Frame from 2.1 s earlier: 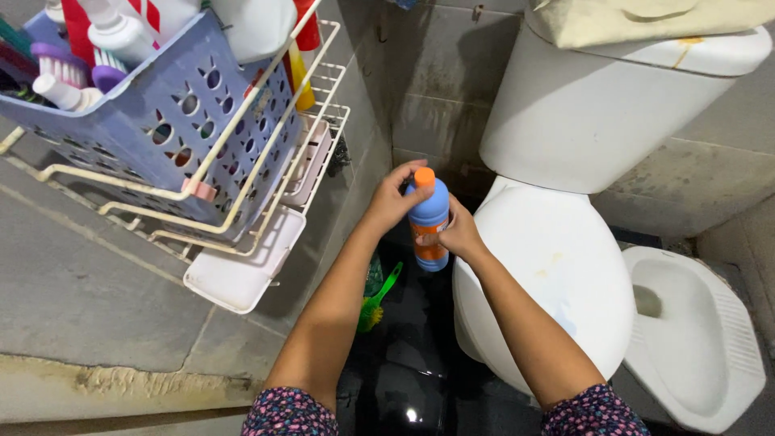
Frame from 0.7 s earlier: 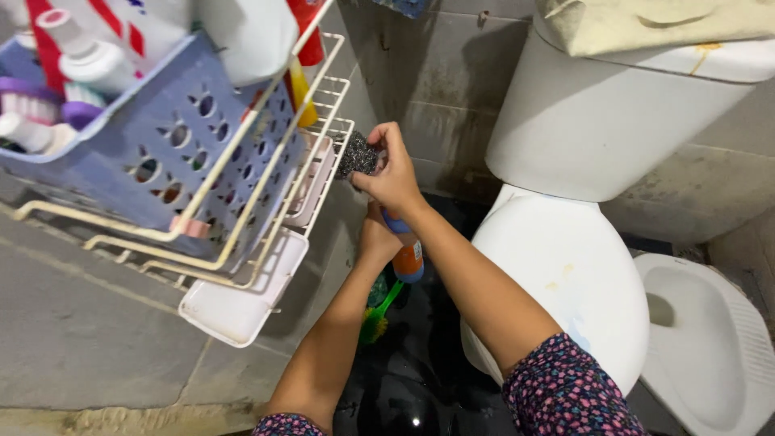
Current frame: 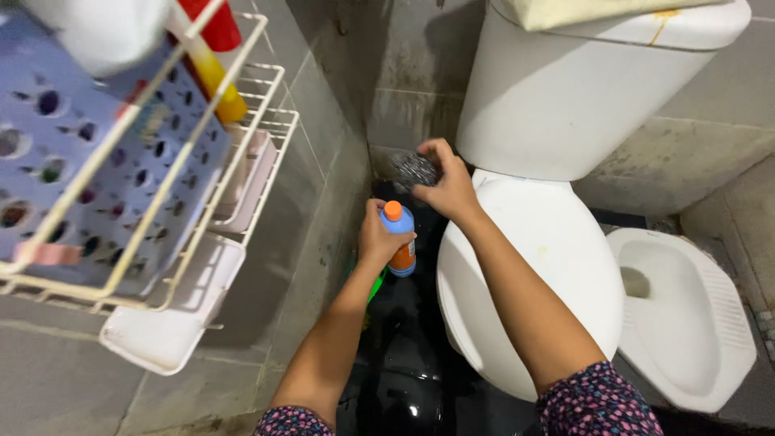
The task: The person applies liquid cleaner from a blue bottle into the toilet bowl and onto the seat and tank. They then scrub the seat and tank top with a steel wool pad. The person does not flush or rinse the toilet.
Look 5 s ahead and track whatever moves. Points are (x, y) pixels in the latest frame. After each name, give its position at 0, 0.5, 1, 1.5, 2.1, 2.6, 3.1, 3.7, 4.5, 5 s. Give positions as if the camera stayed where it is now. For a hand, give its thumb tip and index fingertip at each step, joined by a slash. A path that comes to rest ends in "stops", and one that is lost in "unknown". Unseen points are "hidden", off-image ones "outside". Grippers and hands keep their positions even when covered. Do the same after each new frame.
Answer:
blue cleaner bottle with orange cap: (398, 237) (415, 242) (410, 245) (410, 252) (428, 262) stops
steel wool pad: (415, 170) (469, 207) (462, 209) (461, 212) (563, 239) (510, 262) (540, 270) (505, 288) (494, 258) (578, 254)
left hand: (415, 235)/(386, 206) (427, 247)/(404, 223) (421, 252)/(402, 233) (416, 254)/(392, 232) (491, 310)/(472, 238) (487, 322)/(474, 245) (482, 323)/(472, 243) (479, 323)/(470, 241) (485, 321)/(475, 240) (489, 321)/(478, 243)
right hand: (415, 191)/(421, 153) (470, 228)/(476, 197) (479, 216)/(471, 206) (477, 217)/(470, 209) (565, 248)/(578, 238) (518, 277)/(516, 253) (548, 280)/(549, 263) (519, 303)/(506, 279) (503, 272)/(498, 248) (583, 265)/(587, 246)

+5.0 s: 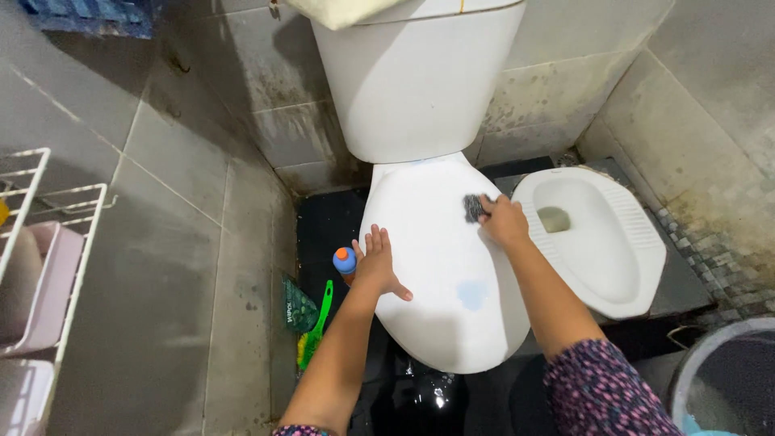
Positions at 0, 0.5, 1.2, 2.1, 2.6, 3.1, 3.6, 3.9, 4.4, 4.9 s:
steel wool pad: (475, 208) (400, 215) (373, 219) (358, 254) (446, 169) (438, 195) (373, 260) (481, 243) (481, 262) (375, 273)
left hand: (409, 300)/(380, 229) (411, 299)/(363, 232) (412, 289)/(354, 259) (411, 289)/(373, 256) (411, 288)/(351, 261) (411, 291)/(355, 262) (394, 296)/(340, 263) (395, 307)/(354, 255) (368, 288)/(375, 255) (361, 276)/(368, 259)
right hand: (481, 217)/(480, 198) (411, 223)/(399, 204) (386, 224)/(371, 208) (368, 259)/(359, 244) (453, 183)/(455, 159) (448, 209)/(443, 188) (384, 269)/(372, 249) (494, 253)/(487, 234) (483, 278)/(491, 255) (383, 289)/(380, 261)

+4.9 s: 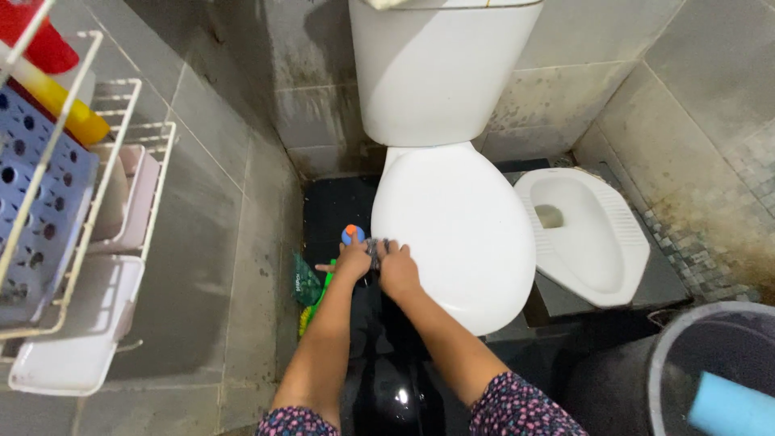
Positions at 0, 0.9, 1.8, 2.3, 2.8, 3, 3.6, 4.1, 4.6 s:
steel wool pad: (377, 252) (486, 236) (430, 270) (477, 212) (467, 170) (470, 178) (505, 239) (418, 241) (394, 264)
left hand: (362, 258)/(369, 244) (395, 277)/(394, 224) (404, 263)/(394, 225) (408, 270)/(409, 217) (409, 268)/(412, 216) (407, 270)/(411, 218) (407, 269)/(407, 219) (411, 267)/(390, 214) (393, 286)/(383, 227)
right hand: (383, 267)/(382, 241) (490, 247)/(493, 229) (439, 277)/(427, 258) (489, 216)/(474, 205) (476, 173)/(462, 162) (482, 181)/(466, 169) (511, 252)/(505, 229) (421, 254)/(425, 232) (399, 279)/(393, 255)

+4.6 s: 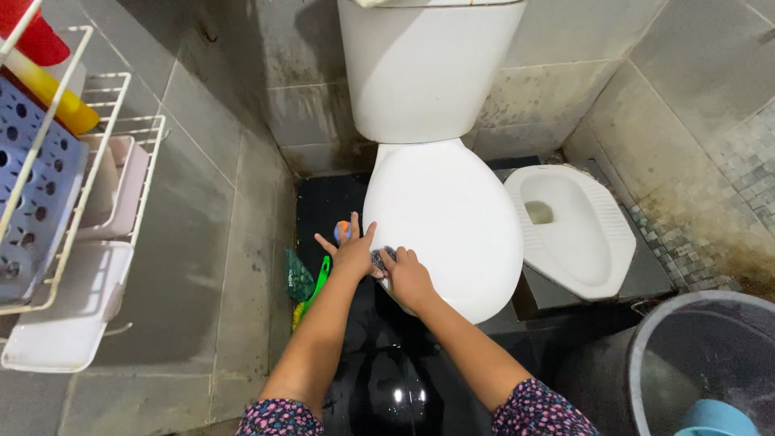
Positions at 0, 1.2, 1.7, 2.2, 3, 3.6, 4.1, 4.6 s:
steel wool pad: (383, 259) (482, 230) (480, 244) (432, 293) (430, 308) (517, 300) (497, 233) (473, 184)
left hand: (382, 281)/(372, 222) (392, 286)/(409, 225) (390, 286)/(407, 226) (397, 257)/(400, 236) (393, 238)/(382, 232) (406, 278)/(402, 223) (404, 272)/(411, 215) (406, 270)/(415, 217)
right hand: (387, 274)/(381, 250) (489, 240)/(485, 222) (490, 256)/(479, 235) (454, 300)/(418, 289) (442, 319)/(419, 315) (533, 300)/(510, 301) (505, 240)/(493, 224) (483, 188)/(474, 176)

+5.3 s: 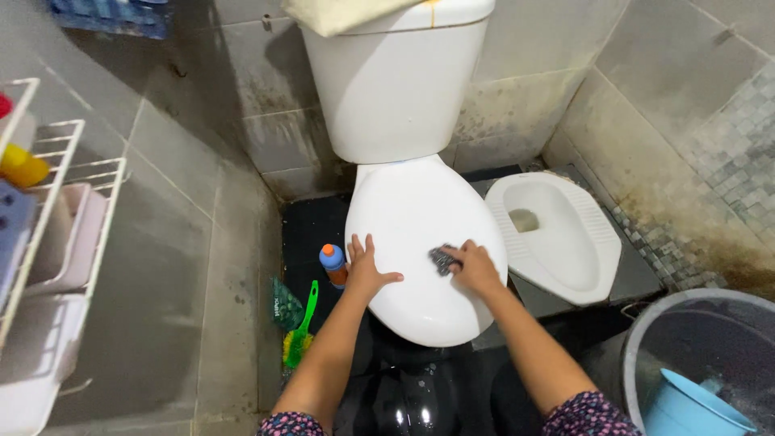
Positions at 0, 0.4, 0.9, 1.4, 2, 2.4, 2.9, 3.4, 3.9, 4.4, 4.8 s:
steel wool pad: (443, 259) (403, 278) (490, 222) (390, 219) (433, 222) (407, 171) (357, 215) (399, 164) (470, 171) (367, 207) (397, 215)
left hand: (404, 283)/(368, 234) (398, 303)/(365, 254) (397, 305)/(347, 262) (394, 295)/(350, 256) (408, 288)/(370, 234) stops
right hand: (450, 269)/(440, 253) (414, 285)/(400, 269) (492, 232)/(498, 218) (397, 224)/(398, 208) (441, 231)/(436, 219) (412, 180)/(412, 167) (371, 219)/(356, 209) (407, 174)/(403, 157) (476, 180)/(478, 167) (377, 218)/(364, 200) (405, 222)/(398, 205)

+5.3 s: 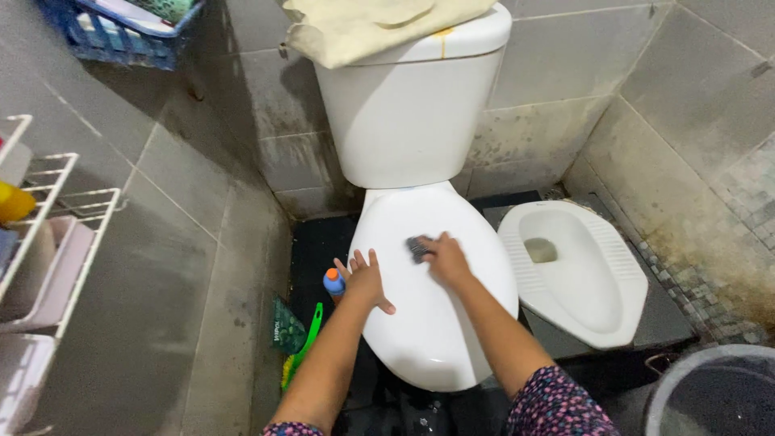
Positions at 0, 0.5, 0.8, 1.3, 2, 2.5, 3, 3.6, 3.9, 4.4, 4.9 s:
steel wool pad: (419, 248) (439, 235) (431, 255) (454, 264) (446, 223) (414, 208) (400, 136) (372, 95) (378, 97) (418, 120) (460, 99)
pale yellow cloth: (378, 24) (378, 24) (378, 24) (378, 24) (378, 24) (378, 24) (378, 24) (364, 19) (350, 32) (370, 48) (439, 161)
left hand: (391, 317)/(366, 250) (389, 313)/(373, 243) (392, 311)/(374, 245) (396, 313)/(379, 247) (395, 308)/(391, 241) (375, 289)/(379, 227) (374, 280)/(380, 223) (381, 244)/(382, 178) (347, 140)/(357, 92) (341, 105)/(345, 104) (405, 215)/(404, 220)
right hand: (425, 258)/(418, 241) (446, 241)/(438, 226) (444, 259)/(431, 246) (460, 273)/(452, 256) (453, 227)/(449, 213) (420, 211)/(413, 198) (407, 149)/(401, 109) (383, 101)/(380, 52) (386, 100)/(385, 57) (434, 124)/(409, 67) (471, 107)/(462, 78)

